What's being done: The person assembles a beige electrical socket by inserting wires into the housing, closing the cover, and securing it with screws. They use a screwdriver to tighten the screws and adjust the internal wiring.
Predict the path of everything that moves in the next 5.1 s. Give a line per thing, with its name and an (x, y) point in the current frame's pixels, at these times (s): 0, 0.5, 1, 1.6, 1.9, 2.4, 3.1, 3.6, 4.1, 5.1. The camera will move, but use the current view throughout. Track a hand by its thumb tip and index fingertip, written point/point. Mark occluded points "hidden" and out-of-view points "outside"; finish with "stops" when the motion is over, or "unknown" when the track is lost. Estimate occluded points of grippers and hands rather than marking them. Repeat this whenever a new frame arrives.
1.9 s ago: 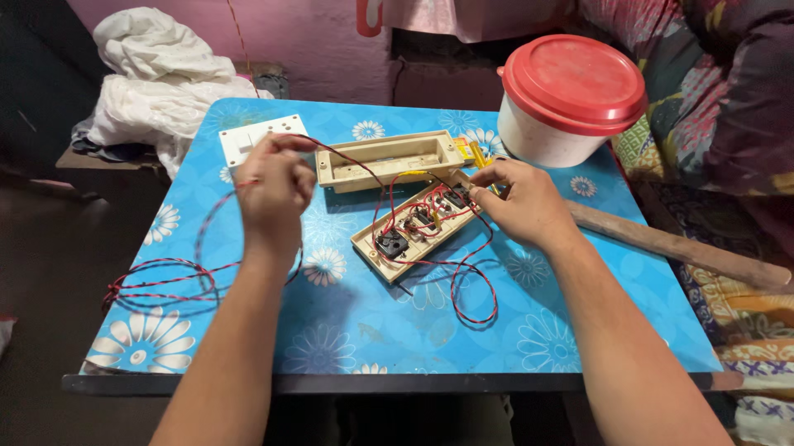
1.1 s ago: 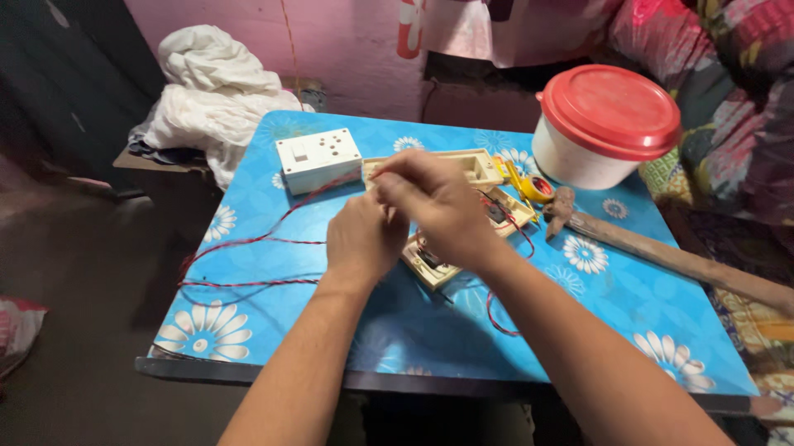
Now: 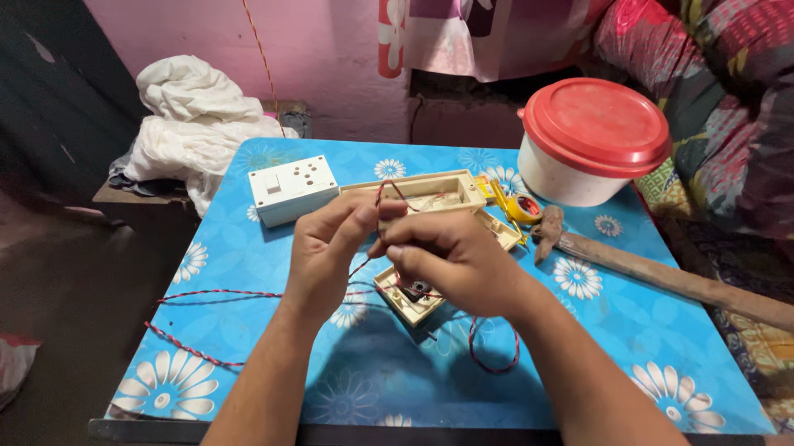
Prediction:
beige plastic socket housing box: (422, 196) (422, 196) (422, 196) (406, 145) (418, 104) (409, 119) (394, 114) (391, 116) (426, 139) (409, 179)
red and black twisted wire: (370, 258) (428, 205) (469, 211) (459, 226) (456, 229) (456, 227) (443, 221) (442, 213) (426, 212) (464, 216)
left hand: (368, 209)/(397, 207) (432, 214)/(438, 231) (377, 226)/(362, 166) (376, 208)/(351, 124) (389, 191)/(342, 115) (385, 194)/(347, 116) (381, 188)/(338, 113) (375, 185)/(338, 114) (358, 167)/(368, 140) (416, 218)/(377, 147)
right hand: (395, 257)/(379, 257) (430, 193)/(431, 167) (518, 144)/(501, 142) (502, 156)/(480, 149) (494, 162)/(476, 148) (494, 161)/(475, 149) (512, 154)/(496, 144) (539, 145)/(531, 144) (501, 159)/(524, 127) (462, 188)/(456, 156)

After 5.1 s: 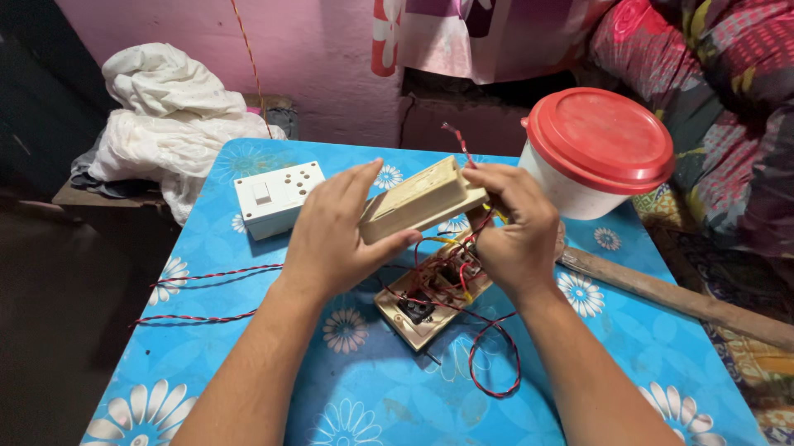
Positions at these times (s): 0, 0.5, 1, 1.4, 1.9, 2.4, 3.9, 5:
beige plastic socket housing box: (419, 201) (366, 185) (344, 181) (341, 180) (338, 175) (340, 180) (378, 193) (394, 206)
red and black twisted wire: (471, 235) (493, 226) (472, 238) (473, 240) (472, 242) (471, 240) (404, 176) (401, 190)
left hand: (420, 237)/(377, 158) (327, 161)/(390, 176) (283, 153)/(377, 165) (281, 158)/(378, 166) (274, 168)/(383, 165) (280, 163)/(378, 166) (340, 173)/(396, 170) (359, 182)/(414, 184)
right hand: (469, 205)/(465, 171) (477, 192)/(484, 150) (446, 215)/(445, 178) (447, 214)/(446, 179) (444, 216)/(440, 183) (449, 216)/(443, 178) (435, 223)/(424, 200) (425, 224)/(418, 201)

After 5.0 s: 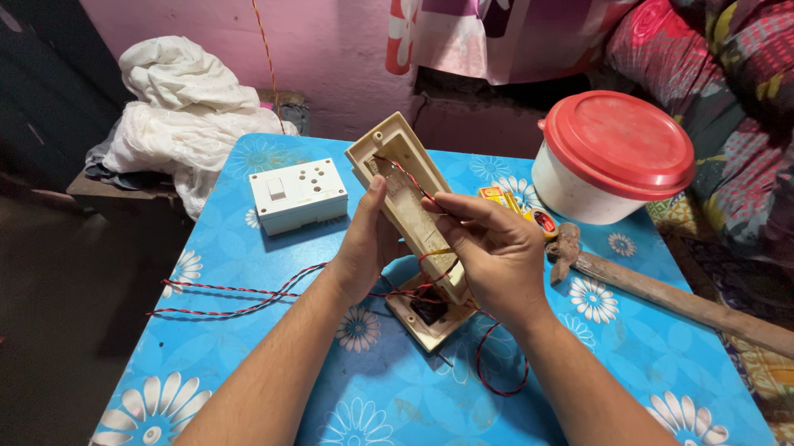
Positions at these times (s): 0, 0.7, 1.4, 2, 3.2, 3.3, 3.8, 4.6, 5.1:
beige plastic socket housing box: (411, 204) (418, 208) (425, 192) (426, 188) (420, 220) (423, 220) (469, 203) (506, 188) (494, 199)
red and black twisted wire: (419, 188) (419, 189) (434, 219) (435, 218) (327, 157) (319, 157) (264, 144) (240, 169) (300, 165)
left hand: (377, 178)/(431, 182) (389, 184)/(437, 186) (411, 198)/(433, 193) (378, 182)/(415, 172) (301, 145)/(314, 148) (272, 140)/(287, 144) (158, 126)/(184, 123) (198, 170)/(135, 183) (254, 157)/(113, 143)
right hand: (442, 224)/(436, 199) (442, 221)/(434, 195) (417, 258)/(423, 202) (422, 256)/(423, 202) (413, 266)/(426, 182) (439, 244)/(437, 180) (501, 189)/(499, 162) (538, 177)/(527, 156) (519, 181)/(510, 161)

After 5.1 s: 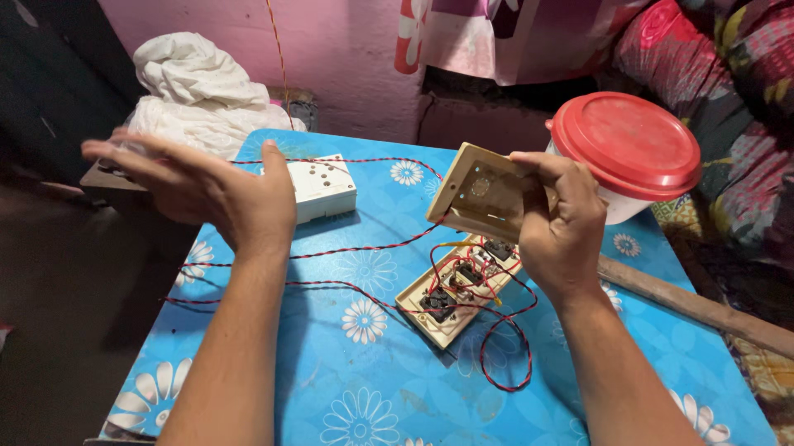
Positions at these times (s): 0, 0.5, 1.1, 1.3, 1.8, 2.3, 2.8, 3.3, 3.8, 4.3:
beige plastic socket housing box: (502, 198) (489, 208) (528, 179) (503, 195) (515, 188) (488, 203) (530, 178) (489, 206) (513, 193) (513, 189)
red and black twisted wire: (310, 161) (306, 162) (299, 119) (357, 165) (327, 127) (299, 184) (251, 115) (290, 194) (338, 187) (316, 137)
left hand: (265, 152)/(131, 135) (420, 203)/(435, 190) (260, 150)/(222, 113) (355, 179)/(331, 108) (281, 139)/(287, 125) (410, 204)/(418, 153) (207, 134)/(203, 129) (415, 209)/(425, 199) (314, 161)/(294, 110) (272, 146)/(269, 145)
right hand: (528, 181)/(519, 161) (512, 190)/(500, 172) (570, 183)/(556, 152) (530, 182)/(516, 161) (552, 193)/(532, 154) (520, 195)/(500, 172) (564, 177)/(550, 151) (514, 190)/(498, 171) (546, 192)/(529, 160) (549, 194)/(529, 159)

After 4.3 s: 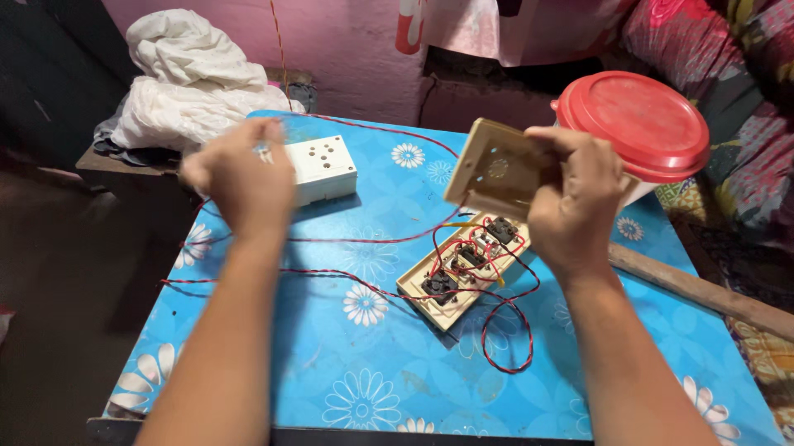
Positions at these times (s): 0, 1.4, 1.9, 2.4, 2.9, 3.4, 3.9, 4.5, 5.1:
beige plastic socket housing box: (519, 171) (497, 186) (508, 179) (494, 188) (504, 179) (496, 179) (548, 152) (517, 169) (493, 187)
red and black twisted wire: (316, 118) (305, 180) (352, 182) (382, 180) (372, 135) (380, 169) (238, 87) (369, 130) (423, 178)
left hand: (272, 126)/(268, 125) (404, 186)/(413, 177) (314, 147)/(309, 105) (397, 183)/(407, 159) (350, 148)/(350, 148) (370, 176)/(380, 133) (161, 134)/(161, 116) (337, 146)/(338, 138) (420, 182)/(417, 169)
right hand: (555, 176)/(536, 139) (526, 178)/(504, 151) (541, 177)/(522, 147) (522, 181)/(502, 153) (541, 184)/(520, 146) (531, 180)/(512, 145) (590, 163)/(585, 121) (559, 181)/(542, 137) (527, 184)/(507, 151)

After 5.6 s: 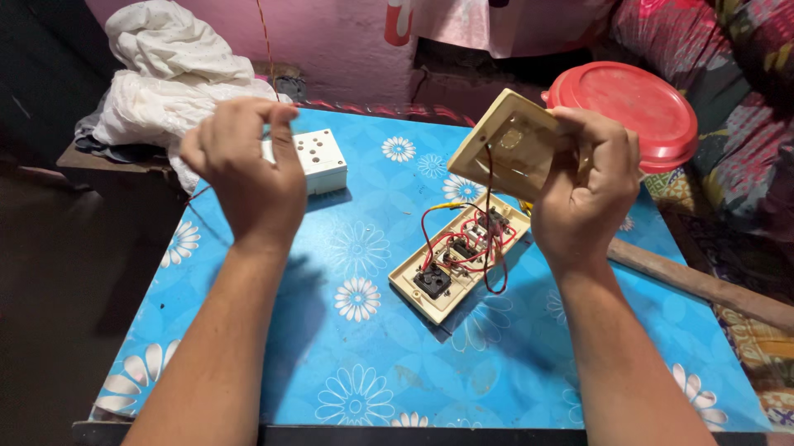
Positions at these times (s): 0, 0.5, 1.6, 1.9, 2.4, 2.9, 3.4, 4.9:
beige plastic socket housing box: (526, 151) (534, 139) (483, 169) (486, 169) (498, 161) (476, 174) (479, 185) (505, 208)
red and black twisted wire: (329, 107) (273, 105) (382, 153) (378, 140) (358, 157) (389, 150) (363, 135) (367, 145)
left hand: (288, 104)/(285, 120) (167, 106)/(179, 118) (382, 161)/(388, 119) (358, 144)/(364, 143) (311, 149)/(308, 104) (385, 160)/(390, 141) (351, 137)/(353, 131) (348, 135)/(354, 132)
right hand: (569, 144)/(560, 123) (584, 131)/(578, 114) (514, 151)/(507, 133) (527, 165)/(509, 136) (534, 147)/(523, 135) (498, 160)/(487, 145) (503, 188)/(496, 164) (519, 233)/(510, 230)

